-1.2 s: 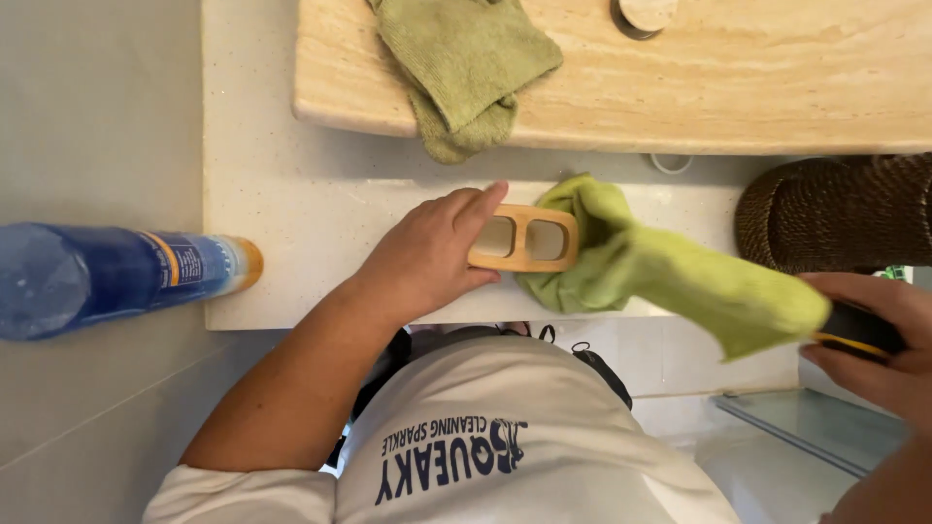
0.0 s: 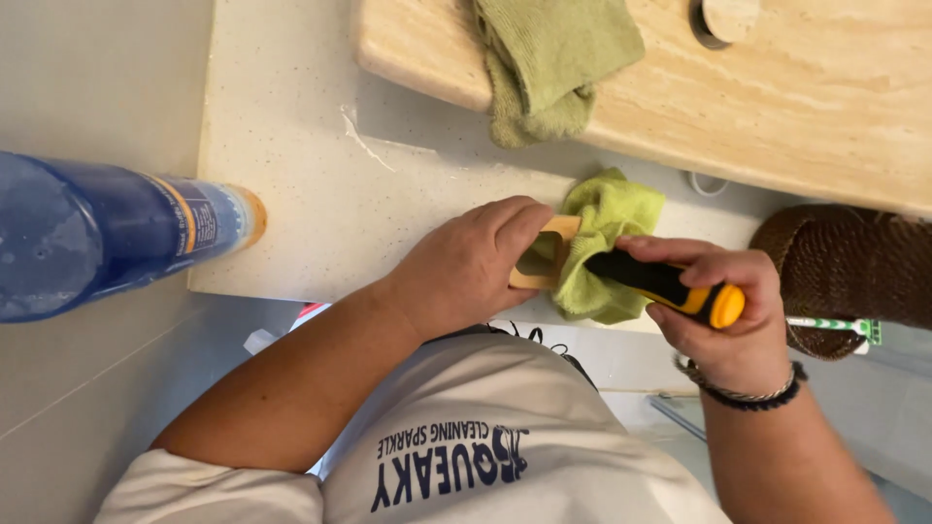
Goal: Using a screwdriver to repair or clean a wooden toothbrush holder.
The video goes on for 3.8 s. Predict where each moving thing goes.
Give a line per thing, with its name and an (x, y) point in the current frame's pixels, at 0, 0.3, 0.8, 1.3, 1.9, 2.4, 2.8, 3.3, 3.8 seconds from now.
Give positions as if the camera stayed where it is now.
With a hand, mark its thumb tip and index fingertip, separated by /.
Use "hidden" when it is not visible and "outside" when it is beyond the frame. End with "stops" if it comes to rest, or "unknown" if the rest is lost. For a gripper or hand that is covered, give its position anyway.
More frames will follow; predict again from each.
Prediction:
wooden toothbrush holder: (556, 253) (553, 255) (543, 256) (540, 250) (532, 255) (537, 251) stops
black and yellow screwdriver: (629, 272) (617, 272) (612, 268) (597, 261) (600, 269) (583, 266) (598, 261) (588, 262) (590, 256)
lime green cloth: (604, 243) (606, 242) (589, 239) (570, 236) (568, 249) (550, 250) stops
left hand: (536, 294)/(547, 207) (533, 302)/(548, 213) (535, 298)/(549, 215) (534, 291)/(535, 214) (529, 297)/(536, 226) (527, 293)/(530, 224) (528, 294)/(530, 225) (526, 292)/(527, 218) (524, 290)/(528, 217)
right hand: (640, 317)/(679, 283) (635, 307)/(674, 273) (637, 312)/(661, 280) (607, 302)/(612, 272) (619, 305)/(642, 270) (595, 294)/(602, 263) (610, 301)/(638, 268) (605, 289)/(629, 259) (599, 298)/(621, 270)

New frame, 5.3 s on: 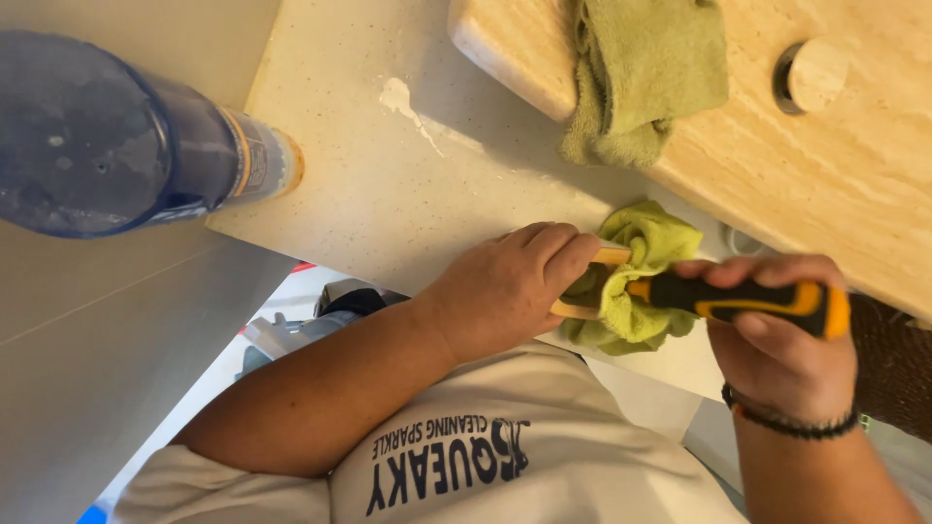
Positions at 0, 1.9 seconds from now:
wooden toothbrush holder: (585, 279) (625, 263)
black and yellow screwdriver: (681, 293) outside
lime green cloth: (635, 277) (896, 321)
left hand: (560, 316)/(593, 240) (587, 306)/(639, 215)
right hand: (739, 323)/(758, 288) outside

